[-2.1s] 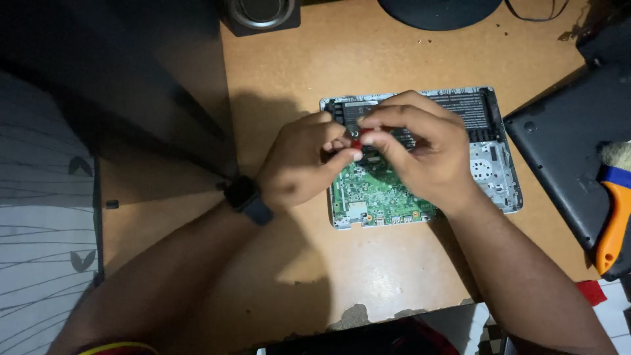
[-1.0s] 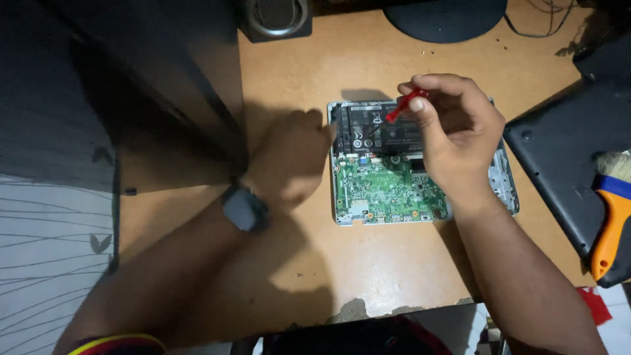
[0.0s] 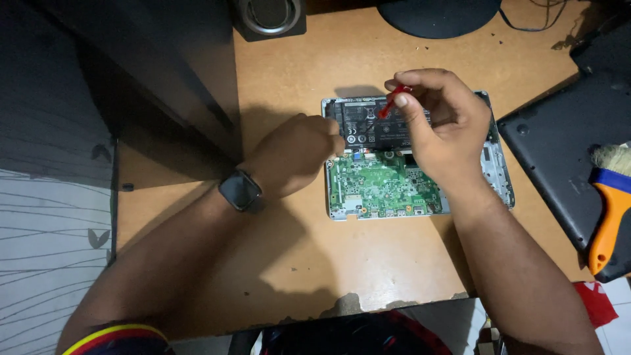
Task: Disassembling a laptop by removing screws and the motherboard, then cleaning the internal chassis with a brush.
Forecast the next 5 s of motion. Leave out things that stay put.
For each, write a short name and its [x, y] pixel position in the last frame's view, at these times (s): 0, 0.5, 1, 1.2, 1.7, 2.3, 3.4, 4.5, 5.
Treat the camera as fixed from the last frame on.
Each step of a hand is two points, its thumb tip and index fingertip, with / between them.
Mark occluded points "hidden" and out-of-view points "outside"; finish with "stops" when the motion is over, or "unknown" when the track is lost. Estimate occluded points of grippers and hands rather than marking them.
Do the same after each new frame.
red-handled screwdriver: [387, 108] [384, 112] [385, 113] [386, 114] [392, 110] [393, 118] [393, 152] [387, 137] [352, 177]
left hand: [307, 145]/[327, 157] [323, 145]/[332, 156] [331, 138]/[336, 153] [334, 142]/[338, 157] [339, 153]/[340, 152] [335, 161]/[339, 154] [337, 148]/[330, 151] [334, 145]/[348, 144] [348, 195]/[335, 193]
right hand: [397, 94]/[401, 80] [395, 96]/[398, 83] [392, 96]/[395, 81] [390, 97]/[393, 82] [401, 92]/[404, 76] [403, 100]/[404, 85] [383, 125]/[373, 127] [388, 118]/[383, 101] [354, 187]/[350, 153]

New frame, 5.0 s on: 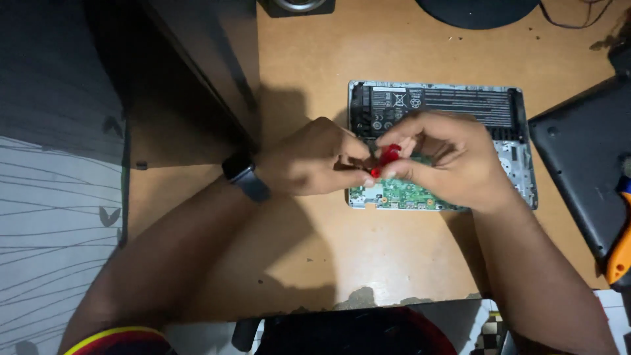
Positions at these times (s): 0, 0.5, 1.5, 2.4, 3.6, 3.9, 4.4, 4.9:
red-handled screwdriver: [381, 166] [369, 173] [359, 192] [361, 186] [377, 200] [399, 212] [471, 256] [473, 261]
left hand: [372, 185]/[358, 182] [363, 186]/[355, 184] [365, 203]/[350, 191] [367, 196]/[344, 193] [359, 205]/[341, 188] [358, 201]/[351, 201] [300, 142]/[314, 152] [300, 141]/[315, 147]
right hand: [384, 176]/[383, 141] [370, 181]/[368, 155] [375, 191]/[368, 190] [368, 206]/[373, 176] [392, 198]/[374, 209] [416, 202]/[397, 194] [502, 247]/[495, 238] [501, 250]/[494, 238]

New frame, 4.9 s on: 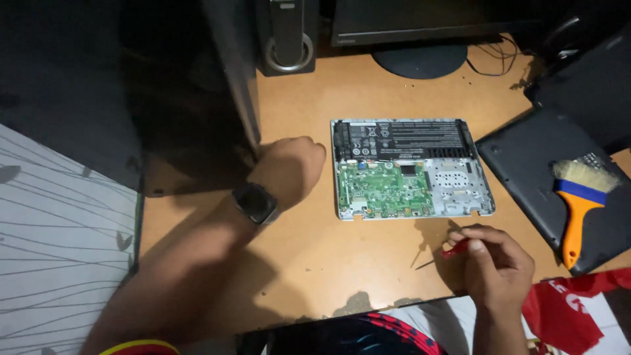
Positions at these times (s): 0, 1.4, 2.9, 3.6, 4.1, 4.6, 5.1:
red-handled screwdriver: [452, 252] [474, 245] [474, 250] [451, 262] [443, 262] [447, 266] [456, 254]
left hand: [296, 166]/[309, 171] [361, 214]/[357, 179] [366, 214]/[356, 174] [337, 205]/[319, 196] [342, 201]/[328, 184] [345, 200]/[328, 184] [340, 208]/[328, 182]
right hand: [471, 239]/[465, 231] [502, 233]/[499, 223] [483, 220]/[471, 206] [453, 233]/[435, 212] [450, 230]/[444, 207] [452, 234]/[443, 211] [461, 220]/[440, 205]

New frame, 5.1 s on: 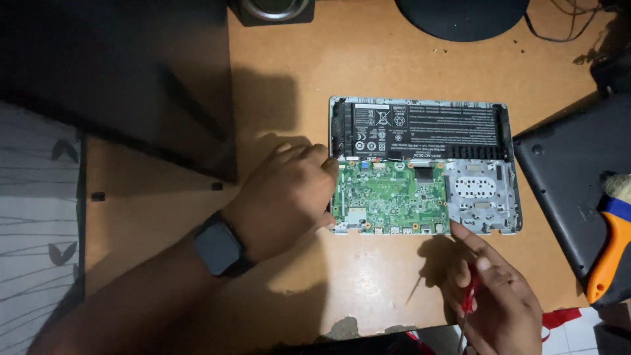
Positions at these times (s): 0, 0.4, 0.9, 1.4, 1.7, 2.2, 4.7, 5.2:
red-handled screwdriver: [468, 298] [464, 283] [375, 219] [367, 219] [431, 187] [453, 153] [533, 132] [502, 121]
left hand: [333, 224]/[319, 193] [328, 213]/[317, 192] [343, 210]/[316, 226] [339, 214]/[328, 228] [301, 172]/[328, 190] [356, 270]/[348, 278] unknown
right hand: [482, 260]/[457, 228] [490, 259]/[476, 245] [382, 219]/[379, 213] [372, 220]/[372, 203] [445, 178]/[452, 162] [484, 133]/[478, 138] [508, 133]/[518, 107] [471, 133]/[480, 108]

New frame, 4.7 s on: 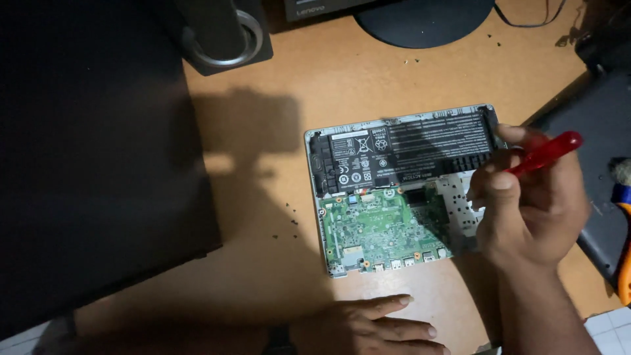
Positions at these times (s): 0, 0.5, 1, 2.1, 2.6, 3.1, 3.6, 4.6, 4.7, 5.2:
red-handled screwdriver: [527, 163] [491, 150] [603, 136] hidden [502, 321] [502, 296] [493, 303] [520, 286] [527, 288] [553, 280]
right hand: [499, 169]/[506, 133] [459, 167]/[464, 136] [573, 141]/[566, 145] [494, 289]/[480, 267] [471, 289]/[456, 262] [480, 292]/[462, 262] [460, 292]/[456, 247] [481, 272]/[499, 239] [486, 262]/[494, 240] [523, 268]/[533, 240]

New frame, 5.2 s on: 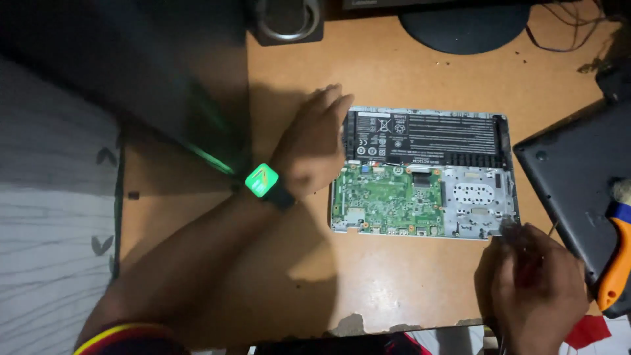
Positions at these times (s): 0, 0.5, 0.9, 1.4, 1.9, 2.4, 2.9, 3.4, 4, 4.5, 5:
red-handled screwdriver: [535, 264] hidden hidden hidden [491, 336] [503, 274] [515, 206] [505, 204] [488, 192] [537, 279] [486, 234]
open laptop chassis with battery and green motherboard: [424, 172] [427, 171] [428, 188] [433, 237] [432, 260] [427, 232] [442, 218] [434, 221] [431, 241] stops
left hand: [330, 140]/[349, 109] [335, 106]/[355, 106] [343, 150]/[347, 140] [345, 274]/[341, 223] [333, 286]/[343, 264] [351, 331]/[349, 315] outside/[413, 344] [410, 345]/[416, 335] [355, 284]/[368, 251] [409, 224]/[422, 234] [430, 221]/[420, 228]
right hand: [511, 251]/[524, 228] [503, 251]/[528, 231] [509, 250]/[534, 229] [541, 304]/[557, 279] [480, 323]/[503, 311] [489, 282]/[509, 251] [496, 210]/[514, 182] [493, 201]/[495, 178] [484, 197]/[471, 167] [565, 261]/[562, 251] [460, 248]/[468, 235]

